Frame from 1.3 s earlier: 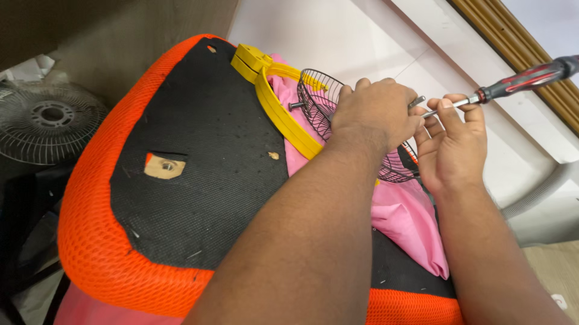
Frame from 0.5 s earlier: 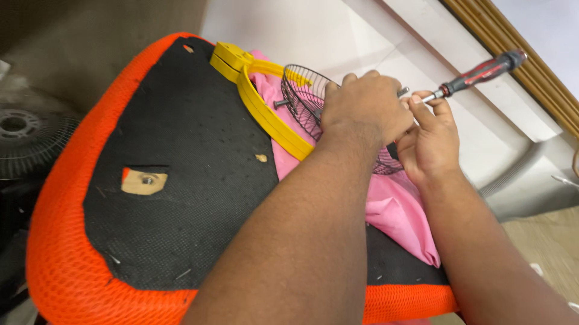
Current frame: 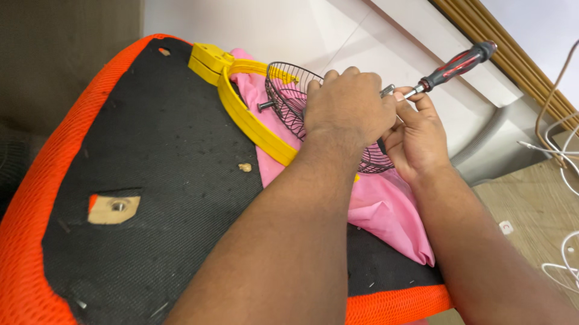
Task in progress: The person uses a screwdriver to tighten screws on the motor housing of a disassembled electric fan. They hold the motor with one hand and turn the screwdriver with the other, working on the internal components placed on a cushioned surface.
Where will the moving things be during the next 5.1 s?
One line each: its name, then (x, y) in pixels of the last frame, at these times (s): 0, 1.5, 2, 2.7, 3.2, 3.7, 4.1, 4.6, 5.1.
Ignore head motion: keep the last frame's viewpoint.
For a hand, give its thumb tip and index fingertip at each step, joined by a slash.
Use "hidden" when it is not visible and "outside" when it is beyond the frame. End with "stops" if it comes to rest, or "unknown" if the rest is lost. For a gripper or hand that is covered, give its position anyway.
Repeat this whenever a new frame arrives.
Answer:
red and black screwdriver: (441, 76) (498, 67) (489, 58) (471, 42) (467, 38) (460, 35) (466, 43) (473, 32) (471, 33)
metal fan motor: (357, 113) (352, 111) (351, 111) (351, 111) (350, 106) (351, 104) (351, 101) (349, 105) (347, 109)
left hand: (392, 95)/(370, 97) (390, 105)/(376, 91) (385, 106)/(375, 96) (384, 103)/(374, 95) (387, 102)/(376, 93) (387, 100)/(377, 99) (384, 102)/(376, 100) (381, 104)/(373, 105) (377, 107)/(372, 108)
right hand: (399, 94)/(401, 91) (437, 80)/(444, 67) (423, 80)/(432, 67) (412, 68)/(421, 67) (409, 68)/(419, 70) (409, 64)/(416, 63) (476, 49)/(453, 30) (461, 40)/(449, 39) (461, 46)/(447, 35)

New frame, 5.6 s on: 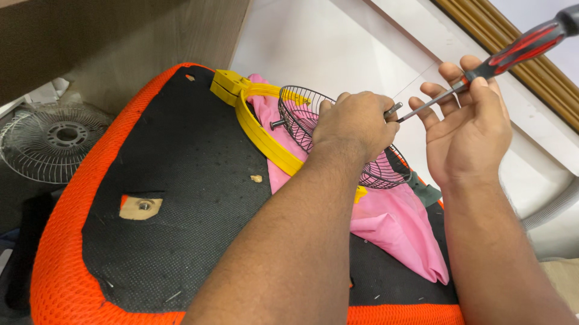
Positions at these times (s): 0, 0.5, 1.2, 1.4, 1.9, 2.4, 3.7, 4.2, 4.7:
red and black screwdriver: (490, 69) (485, 65) (474, 76) (475, 64) (472, 74) (469, 64) (466, 58) (462, 57) (458, 62)
left hand: (394, 127)/(389, 128) (389, 125)/(389, 129) (385, 122)/(385, 124) (386, 124)/(385, 127) (388, 132)/(384, 132) (383, 130)/(383, 134) (389, 125)/(385, 127) (383, 130)/(381, 130) (373, 125)/(374, 126)
right hand: (482, 81)/(467, 62) (482, 75)/(468, 63) (489, 57)/(470, 61) (493, 43)/(467, 77) (485, 58)/(454, 76) (468, 56)/(448, 73) (447, 66)/(473, 56) (458, 61)/(453, 48) (455, 71)/(440, 66)

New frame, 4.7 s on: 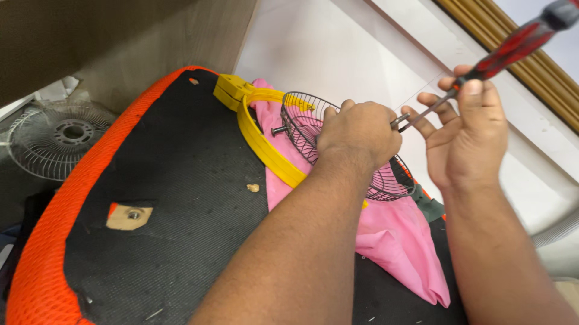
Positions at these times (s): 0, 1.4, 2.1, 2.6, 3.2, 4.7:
red and black screwdriver: (481, 72) (480, 77) (491, 83) (490, 114) (454, 105) hidden
metal fan motor: (368, 138) (367, 137) (369, 136) (366, 138) (353, 135) (353, 149)
left hand: (386, 135)/(386, 136) (394, 133)/(387, 131) (395, 127)/(384, 126) (390, 125)/(379, 122) (363, 116)/(355, 105) (377, 112)/(363, 118)
right hand: (478, 82)/(461, 76) (422, 107)/(422, 103) (418, 114)/(426, 105) (411, 115)/(415, 109) (411, 143)/(412, 116) (379, 173)/(366, 165)

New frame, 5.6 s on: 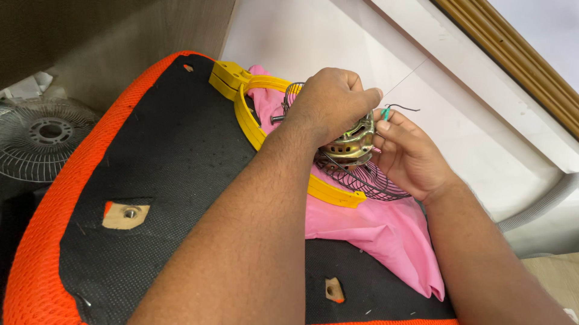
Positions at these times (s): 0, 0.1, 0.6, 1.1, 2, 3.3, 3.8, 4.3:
red and black screwdriver: hidden hidden hidden hidden (414, 79) (458, 57) (444, 44) (447, 48)
metal fan motor: (347, 141) (348, 139) (351, 136) (348, 128) (346, 131) (350, 122) stops
left hand: (374, 97)/(352, 112) (371, 98)/(351, 111) (384, 117)/(357, 98) (380, 121)/(331, 63) (364, 104)/(346, 75) (373, 131)/(345, 87) stops
right hand: (382, 121)/(368, 116) (381, 121)/(366, 121) (383, 122)/(364, 123) (385, 132)/(374, 122) (409, 103)/(397, 109) (408, 85)/(406, 87) (398, 83)/(396, 71) (391, 85)/(398, 83)

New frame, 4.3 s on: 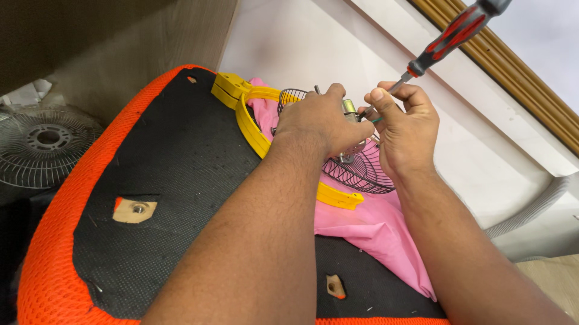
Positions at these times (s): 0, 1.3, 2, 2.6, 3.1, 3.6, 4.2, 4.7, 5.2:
red and black screwdriver: (427, 59) (444, 79) (427, 62) (425, 61) (419, 56) (426, 61) (430, 60) (433, 64) (430, 93)
left hand: (364, 136)/(334, 100) (362, 128)/(333, 91) (361, 125)/(335, 90) (362, 127)/(336, 93) (364, 127)/(339, 97) (365, 129)/(341, 94) (364, 128)/(342, 94) (362, 130)/(341, 92) (361, 162)/(344, 93)
right hand: (378, 93)/(384, 91) (401, 91)/(394, 91) (382, 99)/(380, 81) (373, 96)/(382, 91) (378, 99)/(382, 86) (379, 100)/(386, 90) (381, 103)/(383, 90) (385, 100)/(386, 87) (388, 109)/(393, 105)

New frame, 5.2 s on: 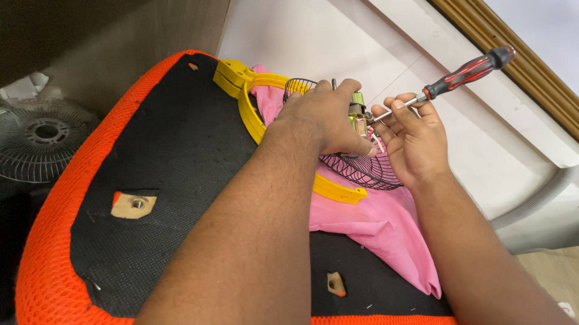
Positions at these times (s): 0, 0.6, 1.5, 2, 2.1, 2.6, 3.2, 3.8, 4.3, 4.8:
red and black screwdriver: (441, 87) (448, 87) (431, 93) (427, 91) (440, 89) (458, 74) (456, 68) (445, 65) (453, 60) (445, 55)
left hand: (368, 157)/(351, 87) (367, 152)/(346, 88) (366, 151)/(345, 88) (368, 151)/(346, 88) (368, 151)/(346, 87) (370, 156)/(349, 86) (370, 155)/(349, 87) (365, 153)/(355, 87) (367, 123)/(366, 104) (368, 113)/(360, 105)
right hand: (397, 103)/(402, 99) (412, 94)/(411, 96) (409, 96)/(405, 101) (404, 97)/(401, 102) (408, 97)/(407, 101) (402, 90)/(408, 86) (398, 93)/(406, 84) (391, 93)/(394, 89) (397, 90)/(402, 84) (394, 88)/(396, 89)

